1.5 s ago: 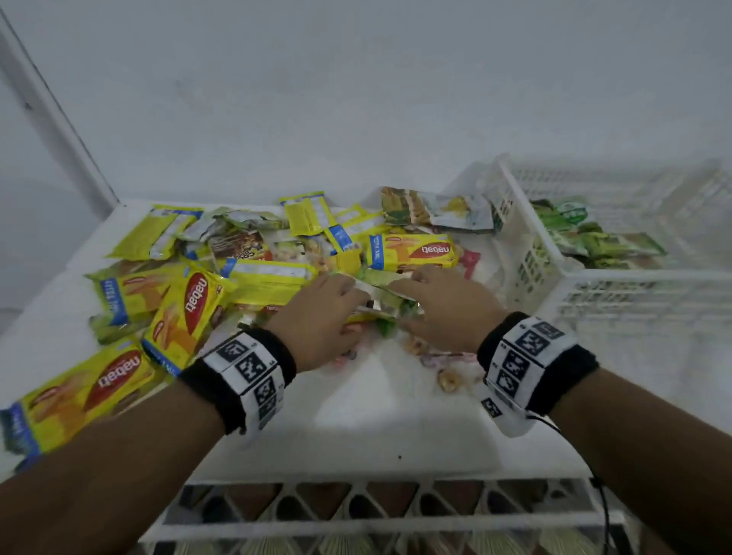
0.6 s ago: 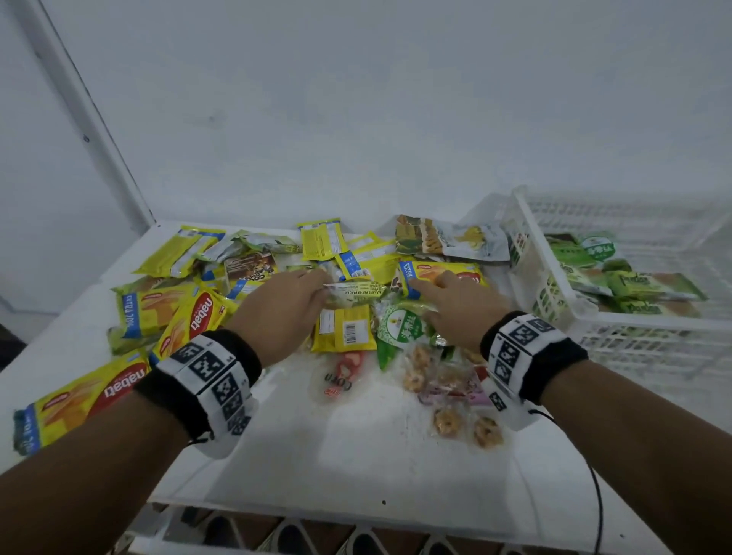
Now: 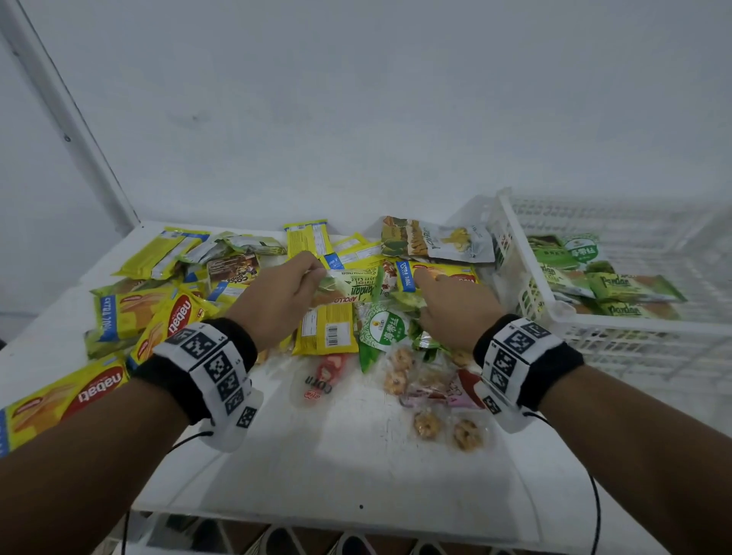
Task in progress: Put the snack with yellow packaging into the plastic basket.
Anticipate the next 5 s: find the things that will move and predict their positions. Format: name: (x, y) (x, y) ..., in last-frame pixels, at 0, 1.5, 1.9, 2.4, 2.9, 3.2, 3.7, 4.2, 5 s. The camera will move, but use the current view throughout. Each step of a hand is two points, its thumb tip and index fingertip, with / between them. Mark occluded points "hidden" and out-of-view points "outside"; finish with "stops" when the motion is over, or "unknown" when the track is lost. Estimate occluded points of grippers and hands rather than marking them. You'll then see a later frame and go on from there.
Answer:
green Apollo pandan cake packet: (349, 284) (501, 213) (570, 192) (563, 186) (548, 195) (543, 195) (590, 174) (632, 243) (663, 293)
green Apollo pandan cake packet: (409, 300) (570, 227) (613, 252) (588, 290) (575, 299) stops
left hand: (320, 267)/(320, 281) (466, 195)/(467, 201) (535, 177)/(534, 185) (535, 170)/(533, 178) (519, 179)/(520, 187) (515, 181)/(518, 188) (582, 211)/(564, 205) (570, 227)/(514, 198) (538, 241)/(512, 209)
right hand: (429, 304)/(422, 283) (578, 225)/(574, 216) (608, 246)/(600, 237) (580, 281)/(580, 280) (567, 287)/(560, 283) (564, 250)/(581, 249) (588, 177)/(581, 162) (620, 236)/(606, 229) (646, 288)/(636, 282)

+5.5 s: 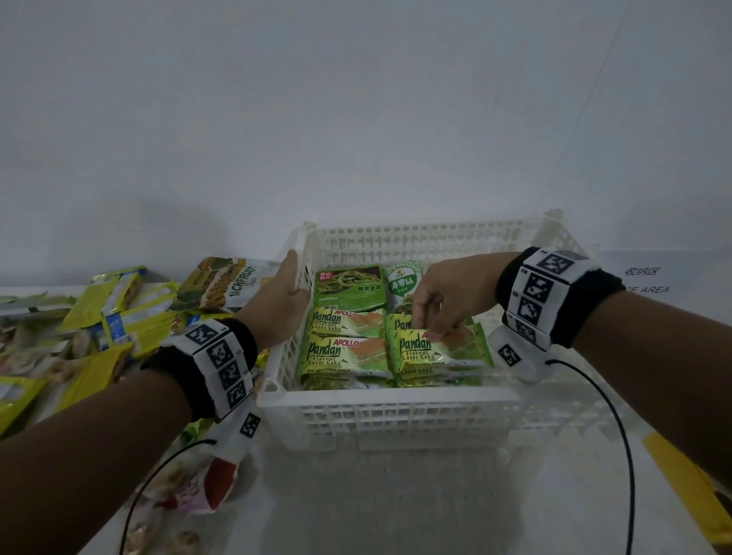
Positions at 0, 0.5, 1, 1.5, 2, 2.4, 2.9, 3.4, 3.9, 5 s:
green Apollo pandan cake packet: (225, 394) (225, 394) (225, 394) (225, 394) (225, 394) (225, 394) (225, 394) (215, 393) (102, 394) (59, 404)
left hand: (310, 283)/(295, 246) (309, 285)/(294, 247) (307, 287)/(292, 250) (321, 278)/(292, 250) (182, 315)/(180, 296) (22, 464)/(43, 431) (85, 512)/(108, 427) (98, 514)/(121, 439) (50, 438)/(61, 379) outside
right hand: (429, 340)/(419, 333) (428, 343)/(418, 336) (421, 341)/(411, 328) (370, 267)/(380, 265) (186, 261)/(213, 251) (10, 387)/(44, 375) (157, 465)/(186, 398) (164, 430)/(194, 400) (38, 417)/(65, 433) outside/(12, 403)

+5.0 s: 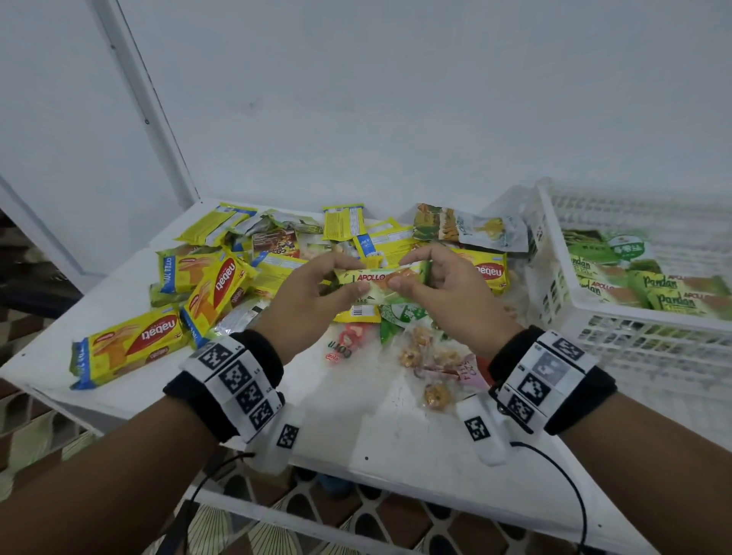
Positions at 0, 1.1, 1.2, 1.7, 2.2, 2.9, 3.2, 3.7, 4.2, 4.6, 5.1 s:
green Apollo pandan cake packet: (383, 283) (150, 244) (156, 249) (187, 245) (207, 238) (225, 232) (235, 227) (343, 224) (530, 196) (572, 191) (599, 167)
green Apollo pandan cake packet: (238, 319) hidden hidden (231, 326) (254, 283) (286, 278) (299, 285) (430, 262) (647, 235) (659, 239) (659, 234)
left hand: (368, 283)/(367, 267) (107, 244)/(103, 236) (112, 249)/(109, 240) (146, 243)/(145, 232) (169, 233)/(167, 224) (192, 228)/(188, 220) (201, 223)/(199, 214) (311, 219)/(306, 207) (527, 190)/(505, 180) (571, 182)/(552, 173) (609, 158)/(583, 151)
right hand: (392, 276)/(402, 265) (178, 332)/(199, 311) (193, 333)/(212, 310) (214, 358)/(233, 316) (240, 282)/(246, 271) (288, 277)/(308, 229) (303, 273)/(311, 260) (445, 251)/(459, 250) (679, 227)/(698, 233) (694, 230)/(709, 203) (684, 226)/(705, 222)

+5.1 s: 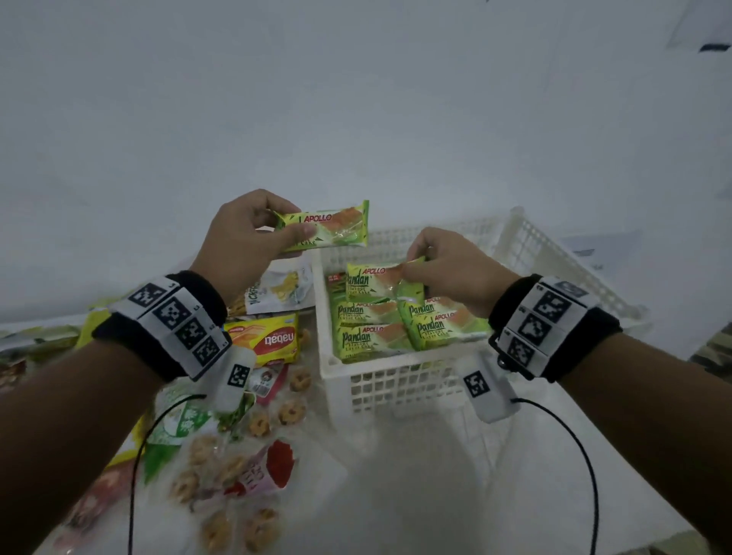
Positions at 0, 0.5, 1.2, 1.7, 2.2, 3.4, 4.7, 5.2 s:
green Apollo pandan cake packet: (325, 227) (354, 220) (349, 227) (351, 229) (344, 231) (370, 254) (456, 325) (462, 342)
green Apollo pandan cake packet: (383, 281) (382, 313) (382, 345) (384, 352) (376, 366) stops
left hand: (312, 226)/(296, 219) (344, 216)/(322, 211) (336, 224)/(318, 219) (342, 226)/(322, 225) (334, 229)/(315, 226) (365, 254)/(351, 245) (331, 266)/(314, 243) (328, 268)/(309, 243)
right hand: (399, 270)/(411, 264) (398, 292)/(403, 278) (388, 331)/(390, 316) (389, 338)/(391, 324) (386, 356)/(376, 353) (370, 256)/(366, 244) (453, 328)/(437, 316) (459, 346)/(447, 332)

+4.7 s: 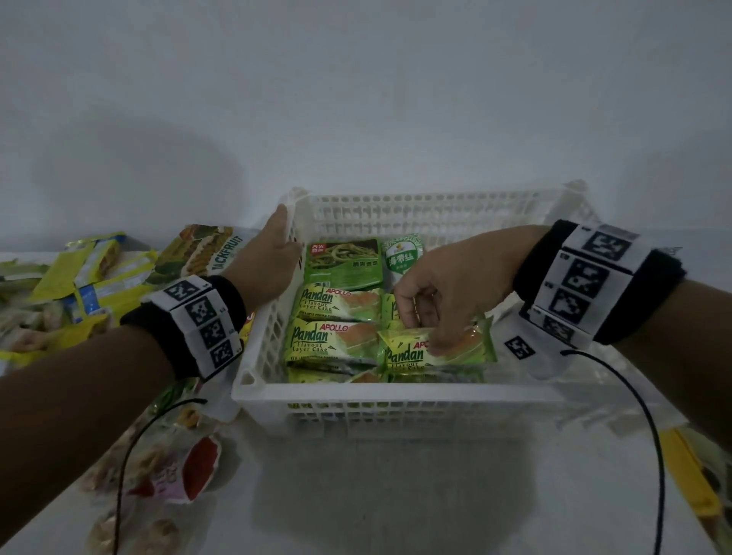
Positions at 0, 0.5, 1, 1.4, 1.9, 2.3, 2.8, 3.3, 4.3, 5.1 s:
green Apollo pandan cake packet: (437, 347) (442, 369) (438, 374) (442, 375) (442, 375) (442, 375) hidden hidden hidden hidden
left hand: (298, 239)/(286, 205) (297, 240)/(283, 205) (294, 243)/(280, 207) (295, 243)/(281, 205) (294, 243)/(279, 206) (294, 243)/(281, 206) (301, 226)/(269, 188) (121, 256)/(126, 242) outside/(7, 365) (35, 439)/(70, 383)
right hand: (431, 350)/(415, 328) (436, 373)/(425, 351) (430, 357)/(432, 359) (420, 366)/(425, 338) (425, 359)/(413, 320) (426, 360)/(412, 320) (356, 251)/(370, 235) (135, 233)/(175, 213) (87, 451)/(92, 384) (75, 407)/(121, 359)

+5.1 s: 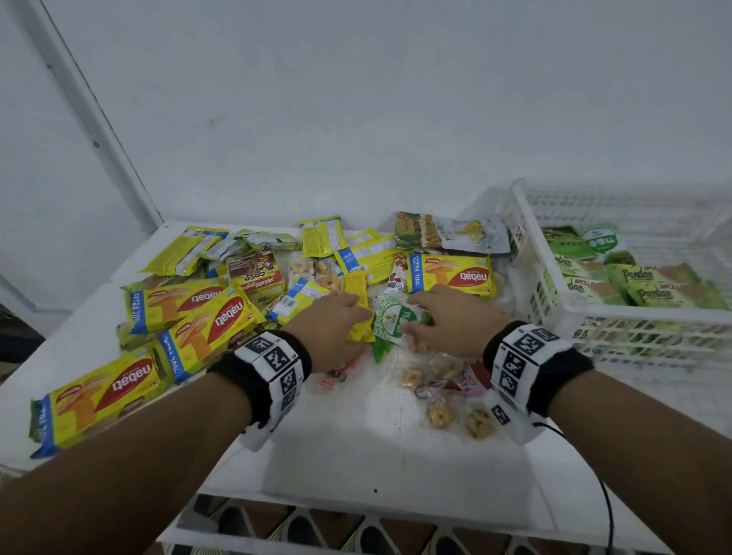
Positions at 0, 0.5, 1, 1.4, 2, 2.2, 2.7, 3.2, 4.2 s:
green and white seaweed snack pouch: (400, 319) (400, 322) (384, 274) (348, 272) (340, 262) (351, 262) (357, 264) (435, 219) (582, 168)
green Apollo pandan cake packet: hidden hidden (391, 302) (391, 302) (346, 282) (355, 292) (352, 267) (494, 215) outside
left hand: (369, 344)/(372, 310) (367, 344)/(374, 310) (366, 264)/(359, 254) (333, 260)/(324, 259) (317, 250)/(309, 248) (330, 252)/(320, 252) (336, 253)/(326, 252) (413, 209)/(406, 202) (616, 151)/(597, 148)
right hand: (402, 322)/(407, 297) (410, 323)/(416, 311) (390, 271)/(409, 270) (391, 315)/(383, 283) (399, 289)/(395, 286) (400, 302)/(402, 287) (400, 296)/(407, 281) (523, 221)/(521, 215) (656, 247)/(622, 223)

